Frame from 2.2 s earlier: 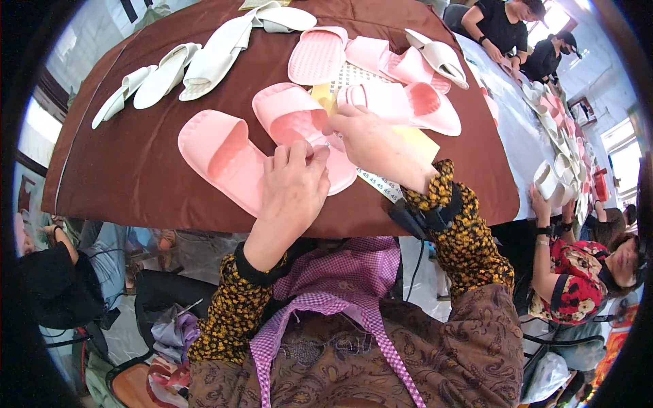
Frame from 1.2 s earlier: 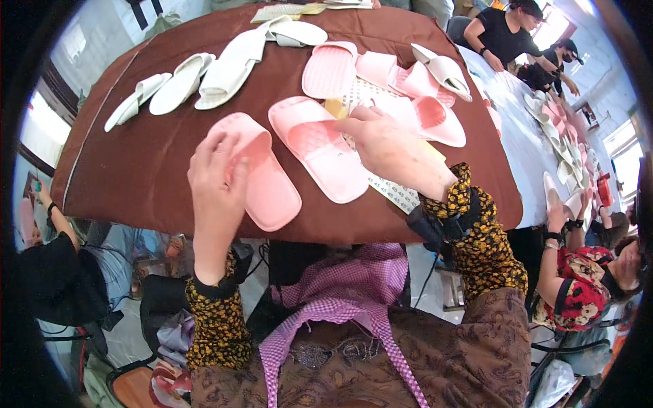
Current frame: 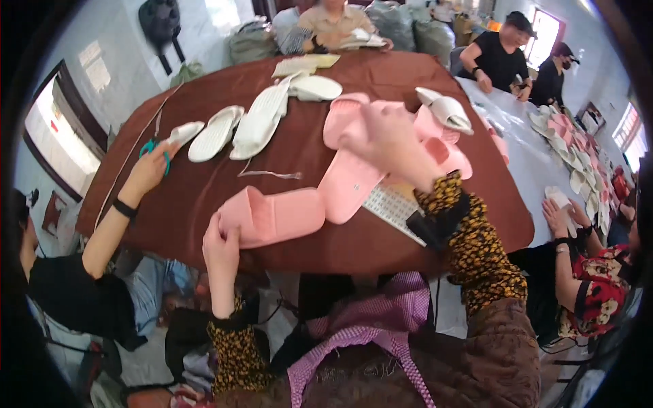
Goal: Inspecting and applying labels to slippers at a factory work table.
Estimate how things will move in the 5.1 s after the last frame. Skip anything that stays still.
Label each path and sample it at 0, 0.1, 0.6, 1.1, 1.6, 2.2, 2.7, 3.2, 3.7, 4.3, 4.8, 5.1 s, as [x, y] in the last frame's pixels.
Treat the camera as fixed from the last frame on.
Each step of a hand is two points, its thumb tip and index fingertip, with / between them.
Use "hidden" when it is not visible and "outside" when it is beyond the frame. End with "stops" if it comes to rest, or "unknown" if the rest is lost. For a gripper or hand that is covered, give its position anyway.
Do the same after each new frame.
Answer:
pink slipper: [269, 216] [272, 214] [285, 221] [278, 218] [345, 162] [503, 161] [494, 161] stops
pink slipper: [357, 173] [358, 164] [319, 189] [307, 207] [398, 146] [516, 171] [502, 171] stops
pink slipper: [344, 118] [344, 118] [344, 118] [344, 118] [344, 118] [344, 118] [354, 119] [331, 102] [310, 145] [300, 206] [308, 199] [308, 200]
pink slipper: hidden hidden hidden hidden hidden hidden hidden hidden [363, 107] [350, 116] [360, 126] [350, 170]
left hand: [234, 225]/[219, 212] [237, 226]/[221, 214] [265, 233]/[248, 212] [271, 242]/[260, 218] [276, 221]/[266, 191] [338, 160]/[339, 128] [331, 151]/[335, 126] [305, 119]/[309, 115] [253, 156]/[263, 151] [247, 178]/[258, 189] [285, 192]/[264, 172] [293, 208]/[283, 170]
right hand: [347, 145]/[364, 117] [352, 134]/[368, 105] [321, 163]/[343, 138] [323, 196]/[315, 162] [415, 159]/[408, 129] [526, 171]/[533, 159] [512, 196]/[504, 184] [501, 189]/[491, 182] [439, 129]/[427, 123] [357, 140]/[367, 136] [377, 133]/[378, 138] [374, 177]/[373, 169]

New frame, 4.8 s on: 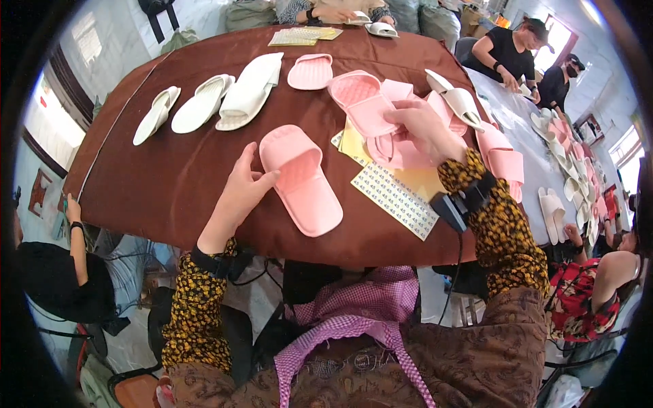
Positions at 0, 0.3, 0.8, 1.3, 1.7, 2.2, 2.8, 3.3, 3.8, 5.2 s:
pink slipper: [301, 181] [300, 182] [280, 198] stops
pink slipper: [365, 104] [352, 153] [340, 188] [337, 186] stops
left hand: [275, 172]/[253, 147] [284, 190]/[275, 147] [259, 195]/[263, 164] [386, 243]/[394, 216] [400, 252]/[409, 227] [400, 252]/[410, 227] [400, 253]/[410, 227] [400, 252]/[410, 227] [401, 252]/[410, 227] [342, 217]/[349, 194]
right hand: [383, 113]/[382, 119] [378, 162]/[376, 153] [374, 206]/[369, 191] [440, 188]/[431, 186] [438, 204]/[434, 199] [441, 202]/[436, 199] [440, 203]/[436, 200] [442, 203]/[437, 200] [446, 201]/[443, 200] [362, 189]/[354, 187]

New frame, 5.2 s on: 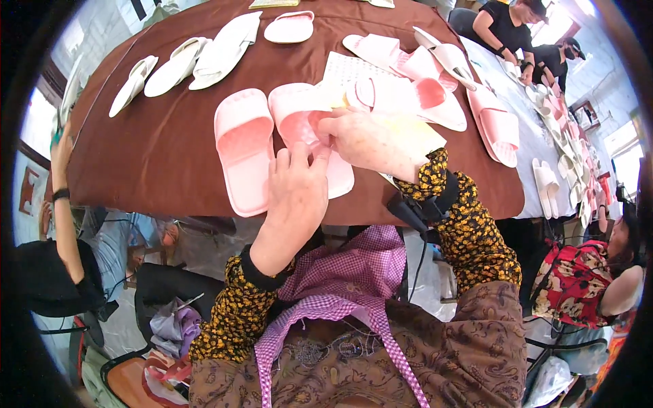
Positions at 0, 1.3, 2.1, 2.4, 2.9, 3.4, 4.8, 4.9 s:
pink slipper: [246, 153] [246, 153] [250, 158] [248, 168] [262, 175] [296, 157] [426, 143] [413, 172]
pink slipper: [309, 135] [311, 138] [304, 143] [312, 139] [359, 153] [357, 177] [461, 176] [446, 195]
left hand: [317, 171]/[324, 146] [305, 181]/[310, 161] [255, 202]/[242, 188] [262, 219]/[260, 212] [318, 229]/[309, 210] [366, 228]/[356, 203] [365, 164]/[358, 136] [376, 162]/[364, 128]
right hand: [339, 141]/[331, 139] [351, 137]/[338, 122] [292, 127]/[286, 91] [293, 126]/[312, 84] [369, 129]/[416, 97] [415, 183]/[428, 157] [486, 210]/[505, 178] [473, 219]/[492, 183]

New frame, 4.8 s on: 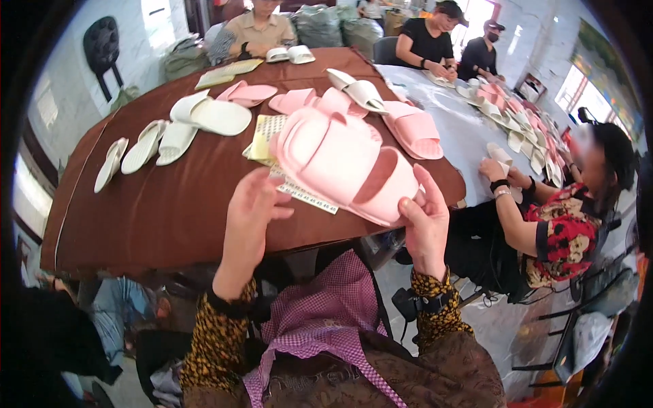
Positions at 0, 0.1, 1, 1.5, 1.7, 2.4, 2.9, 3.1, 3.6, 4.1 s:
pink slipper: [337, 165] [328, 190] [401, 114] [401, 106] stops
pink slipper: [367, 178] [353, 197] [410, 127] [400, 130] stops
left hand: [276, 190]/[274, 174] [283, 187]/[275, 166] [250, 209]/[258, 204] [199, 306]/[201, 300] [206, 313]/[207, 307] [226, 295]/[226, 295] [219, 361]/[222, 365] [224, 368]/[227, 371] [230, 363]/[231, 363] [203, 284]/[209, 275]
right hand: [401, 198]/[414, 166] [389, 209]/[400, 175] [415, 132]/[417, 121] [398, 314]/[392, 322] [399, 326]/[395, 333] [438, 340]/[429, 353] [466, 335]/[460, 342] [457, 303]/[440, 310] [382, 284]/[381, 283] [347, 238]/[343, 236]

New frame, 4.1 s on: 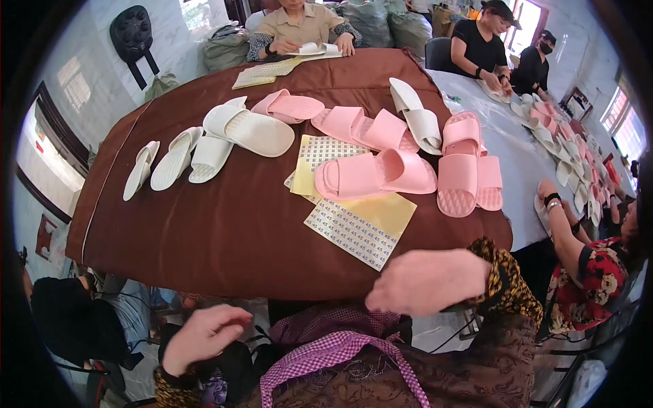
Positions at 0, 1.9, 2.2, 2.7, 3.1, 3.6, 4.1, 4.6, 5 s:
pink slipper: [289, 106] [289, 106] [283, 139] [272, 151] [248, 229] [244, 211] [245, 219] [238, 228] [238, 228]
pink slipper: hidden [293, 146] [321, 149] [326, 180] [304, 209] [286, 214] [290, 202] [288, 218] [288, 218]
left hand: [239, 327]/[245, 316] [215, 178]/[225, 180] [264, 170]/[273, 178] [255, 185]/[262, 185] [238, 279]/[242, 276] [227, 242]/[234, 244] [238, 257]/[243, 258] [302, 269]/[300, 250] [329, 265]/[329, 240]
right hand: [389, 306]/[385, 301] [363, 121]/[359, 118] [379, 96]/[374, 96] [359, 116]/[355, 116] [304, 137]/[303, 137] [292, 148]/[294, 148] [302, 130]/[299, 128] [363, 196]/[355, 200] [376, 195]/[365, 188]

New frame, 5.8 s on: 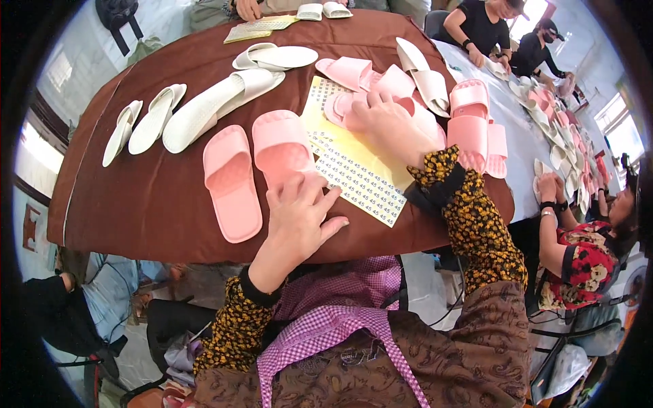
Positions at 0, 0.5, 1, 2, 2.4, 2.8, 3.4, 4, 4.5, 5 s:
nested pair of pink slippers: [383, 116] [383, 112] [401, 96] [398, 96] [398, 96] [398, 95] [397, 92] [393, 92] [380, 103] [382, 121]
yellow sheet of size 38 stickers: [322, 107] [322, 107] [355, 110] [356, 112] [360, 112] [355, 111] [348, 118] [364, 144] [359, 153] [348, 166]
left hand: [339, 221]/[335, 190] [326, 218]/[327, 187] [322, 133]/[317, 130] [312, 129]/[313, 133] [347, 136]/[349, 128] [349, 130]/[351, 126] [312, 93]/[312, 90] [386, 177]/[384, 156] [369, 208]/[370, 182] [343, 224]/[339, 196]
right hand: [364, 121]/[361, 106] [383, 121]/[380, 105] [400, 96]/[391, 84] [400, 94]/[391, 79] [398, 95]/[389, 79] [398, 95]/[390, 79] [404, 91]/[398, 78] [404, 94]/[397, 77] [378, 111]/[372, 98] [374, 156]/[365, 157]

